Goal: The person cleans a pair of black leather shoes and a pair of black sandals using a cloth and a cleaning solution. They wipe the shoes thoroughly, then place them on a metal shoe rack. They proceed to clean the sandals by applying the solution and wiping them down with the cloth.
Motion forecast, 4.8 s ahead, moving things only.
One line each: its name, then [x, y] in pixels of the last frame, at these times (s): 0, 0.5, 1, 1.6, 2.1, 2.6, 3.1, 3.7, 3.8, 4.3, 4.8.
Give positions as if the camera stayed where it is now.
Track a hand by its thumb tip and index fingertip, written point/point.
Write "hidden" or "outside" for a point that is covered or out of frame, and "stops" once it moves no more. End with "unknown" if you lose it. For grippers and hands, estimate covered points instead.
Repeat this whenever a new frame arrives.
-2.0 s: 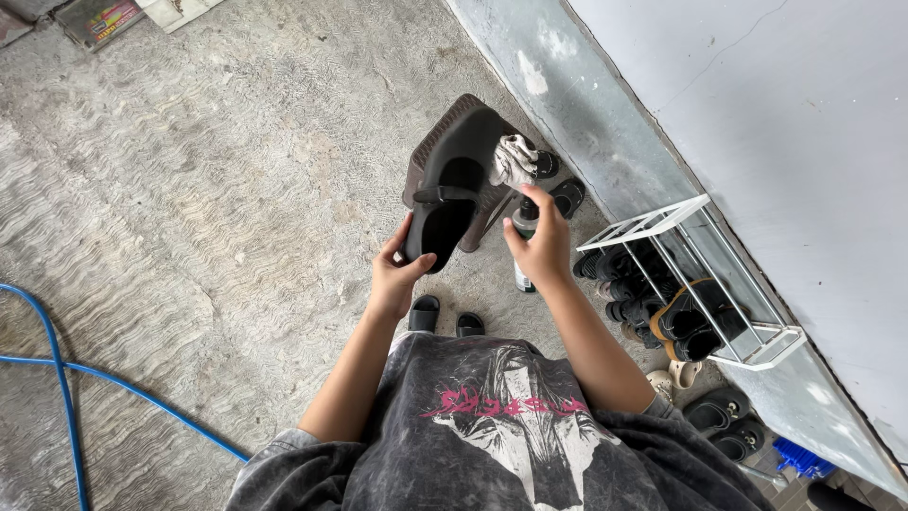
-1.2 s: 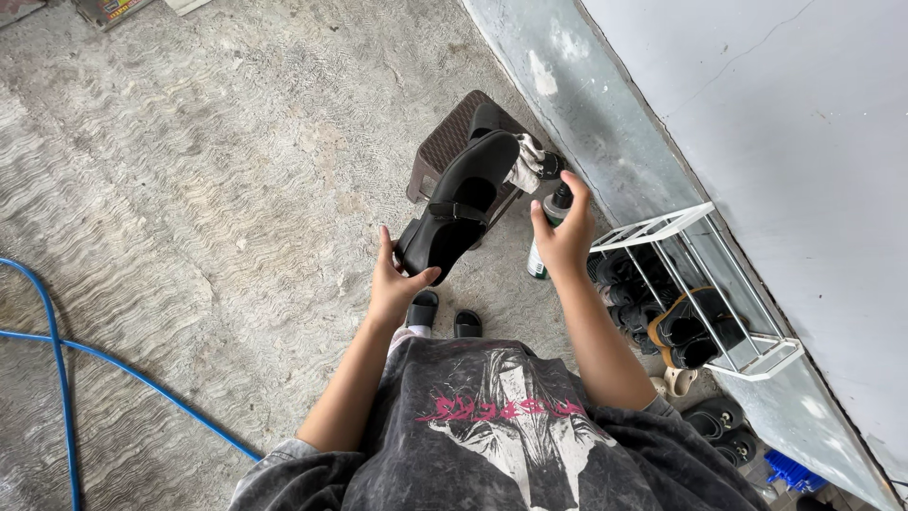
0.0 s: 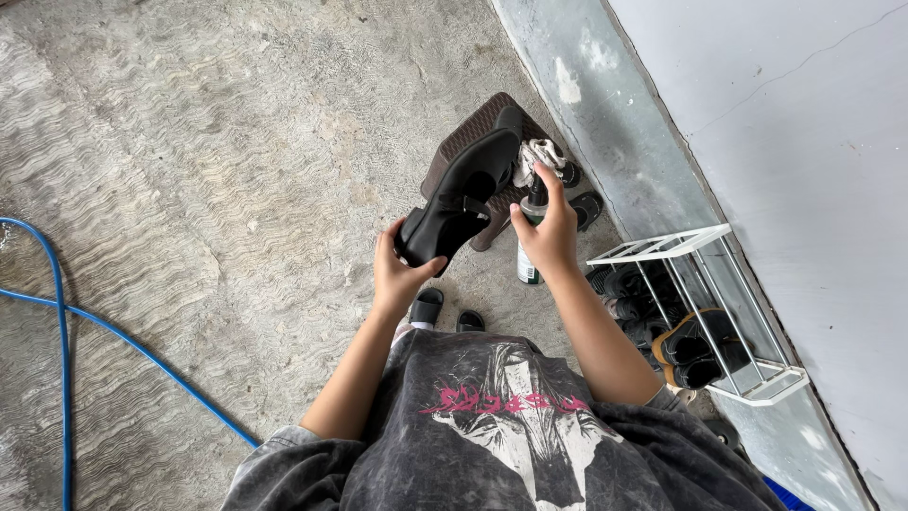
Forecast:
black leather Mary Jane shoe: [457, 199] [464, 196] [482, 178] [437, 220] [419, 209] [437, 206] [469, 233] [454, 203] [454, 200] [451, 197] [469, 187]
small spray bottle: [531, 238] [545, 230] [520, 252] [552, 262] [546, 270] [558, 260] [522, 203] [490, 119] [485, 113] [495, 104] [495, 104]
left hand: [443, 263]/[405, 221] [427, 249]/[418, 230] [484, 262]/[466, 237] [406, 219]/[408, 217] [391, 219]/[390, 214] [410, 212]/[405, 204] [452, 216]/[446, 221] [440, 186]/[438, 197] [438, 182]/[437, 192] [434, 178]/[437, 193] [456, 180]/[445, 172]
right hand: [514, 207]/[535, 174] [529, 203]/[553, 175] [503, 234]/[515, 210] [548, 220]/[530, 236] [541, 222]/[529, 246] [560, 215]/[546, 237] [516, 189]/[509, 213] [481, 166]/[490, 148] [473, 165]/[485, 146] [484, 177]/[488, 147] [484, 210]/[481, 198]

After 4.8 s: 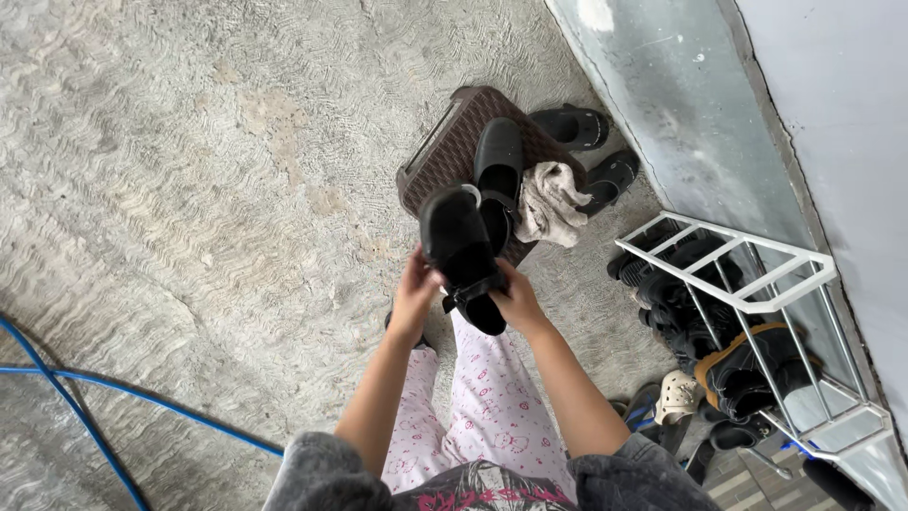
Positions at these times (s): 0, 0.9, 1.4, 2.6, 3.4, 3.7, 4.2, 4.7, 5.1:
black leather Mary Jane shoe: [463, 260] [503, 224] [568, 364] [523, 423] [518, 434] [524, 454] [541, 446] [534, 458] [520, 477]
crumpled off-white cloth: [550, 203] [554, 193] [644, 340] [676, 367] [606, 429] [682, 425] [683, 422] [617, 379] [599, 404]
left hand: [442, 274]/[428, 241] [480, 276]/[477, 245] [521, 404]/[530, 342] [484, 465]/[487, 439] [472, 463]/[483, 438] [477, 469]/[494, 447] [507, 498]/[511, 424] [527, 498]/[498, 419] [512, 500]/[497, 455]
right hand: [486, 286]/[482, 263] [537, 197]/[556, 175] [653, 348]/[692, 317] [671, 382]/[691, 364] [629, 425]/[625, 413] [691, 429]/[708, 411] [659, 450]/[727, 424] [576, 397]/[646, 397] [576, 413]/[613, 420]

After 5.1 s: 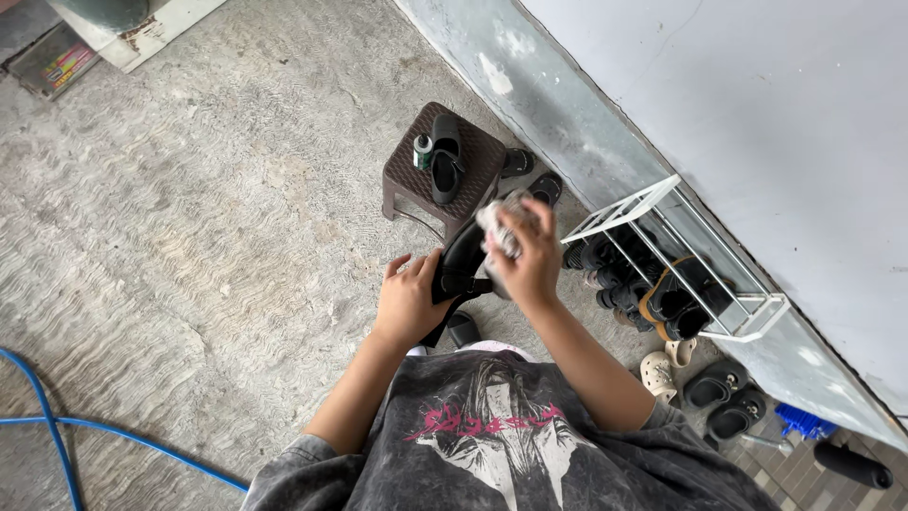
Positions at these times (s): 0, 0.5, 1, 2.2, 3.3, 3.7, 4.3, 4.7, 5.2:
black leather Mary Jane shoe: [457, 270] [448, 267] [449, 268] [439, 269] [433, 247] [419, 240] [419, 235] [413, 240] [409, 243]
crumpled off-white cloth: [504, 231] [501, 218] [523, 211] [496, 208] [484, 191] [463, 200] [459, 211] [445, 221] [445, 224]
left hand: [458, 298]/[437, 248] [429, 292]/[430, 252] [431, 292]/[432, 253] [425, 290]/[422, 254] [417, 282]/[417, 273] [403, 269]/[383, 231] [390, 257]/[387, 230] [405, 265]/[380, 231] [395, 270]/[371, 238]
right hand: [491, 241]/[505, 219] [494, 231]/[507, 212] [509, 213]/[525, 201] [487, 215]/[499, 199] [478, 193]/[487, 173] [463, 199]/[472, 170] [447, 218]/[454, 197] [441, 252]/[434, 239] [447, 256]/[434, 247]

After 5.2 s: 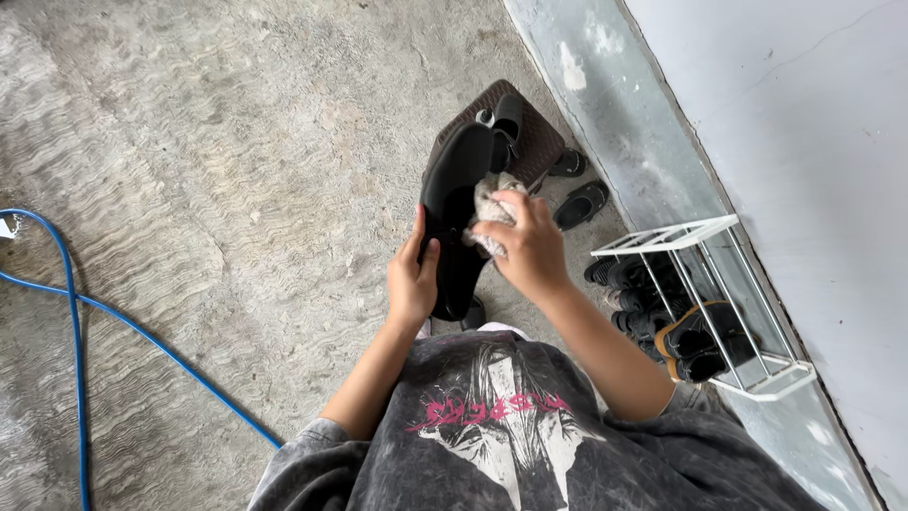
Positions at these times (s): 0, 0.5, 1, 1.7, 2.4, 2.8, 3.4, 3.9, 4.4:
black leather Mary Jane shoe: [455, 221] [454, 215] [459, 202] [421, 191] [435, 187] [405, 160] [421, 174] [454, 230] [458, 255]
crumpled off-white cloth: [495, 212] [495, 231] [498, 225] [472, 247] [488, 245] [495, 241] [482, 247] [545, 201] [545, 219]
left hand: [436, 245]/[420, 208] [432, 234]/[415, 206] [438, 225]/[426, 198] [407, 219]/[395, 196] [410, 218]/[407, 190] [387, 201]/[379, 170] [414, 217]/[387, 189] [409, 224]/[358, 199] [451, 252]/[457, 234]
right hand: [489, 243]/[479, 231] [488, 225]/[492, 210] [496, 221]/[501, 201] [465, 259]/[475, 243] [481, 263]/[486, 240] [487, 237]/[492, 228] [473, 263]/[486, 227] [527, 230]/[537, 222] [529, 242]/[542, 223]

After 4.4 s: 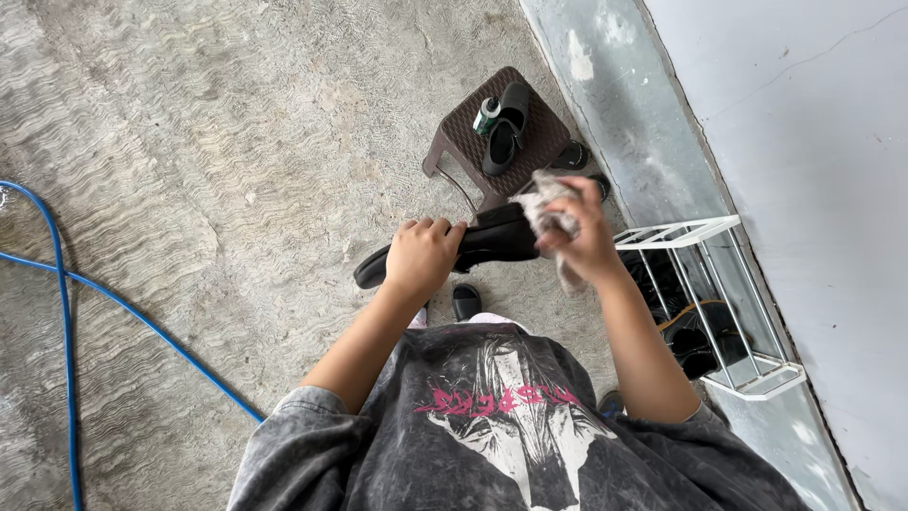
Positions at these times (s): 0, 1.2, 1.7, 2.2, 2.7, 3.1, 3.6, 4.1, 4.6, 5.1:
black leather Mary Jane shoe: [461, 244] [436, 242] [469, 234] [469, 259] [443, 233] [444, 233] [438, 253] [439, 248] [406, 226] [399, 221]
crumpled off-white cloth: [550, 210] [508, 185] [527, 196] [544, 166] [504, 186] [491, 188] [497, 182] [485, 172] [464, 249] [467, 254]
left hand: [454, 241]/[461, 223] [436, 245]/[449, 219] [460, 235]/[454, 189] [473, 245]/[468, 202] [426, 206]/[428, 184] [415, 206]/[430, 194] [428, 216]/[430, 194] [424, 215]/[426, 192] [377, 204]/[378, 188] [370, 201]/[366, 192]
right hand: [533, 233]/[547, 214] [491, 228]/[502, 213] [529, 201]/[527, 196] [528, 173]/[543, 167] [490, 187]/[506, 173] [473, 208]/[484, 196] [478, 195]/[482, 180] [474, 188]/[476, 176] [447, 258]/[455, 245] [446, 280]/[464, 256]

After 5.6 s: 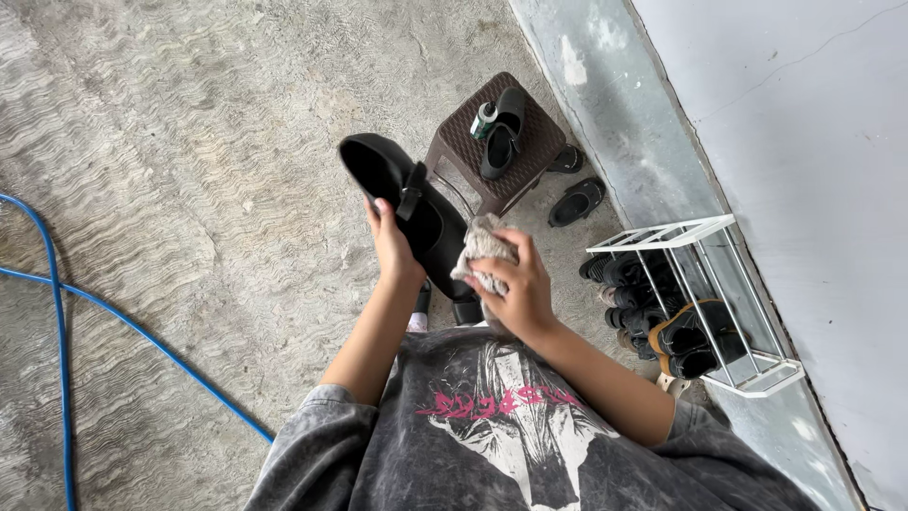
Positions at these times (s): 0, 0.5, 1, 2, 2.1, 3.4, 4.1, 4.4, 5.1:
black leather Mary Jane shoe: [413, 214] [414, 203] [424, 215] [461, 227] [461, 227] [483, 219] [475, 213] [480, 223] [464, 260]
crumpled off-white cloth: [485, 255] [478, 227] [490, 214] [509, 227] [506, 226] [531, 164] [515, 239] [546, 168] [522, 216]
left hand: [379, 200]/[369, 191] [382, 193]/[365, 176] [395, 205]/[381, 188] [445, 237]/[443, 204] [447, 239]/[440, 201] [482, 241]/[465, 197] [467, 239]/[458, 196] [468, 234]/[464, 198] [444, 221]/[477, 222]
right hand: [465, 275]/[477, 262] [464, 255]/[472, 246] [474, 224]/[487, 211] [494, 235]/[516, 208] [494, 237]/[506, 218] [509, 165]/[541, 160] [504, 212]/[515, 181] [526, 165]/[557, 156] [507, 198]/[503, 195]

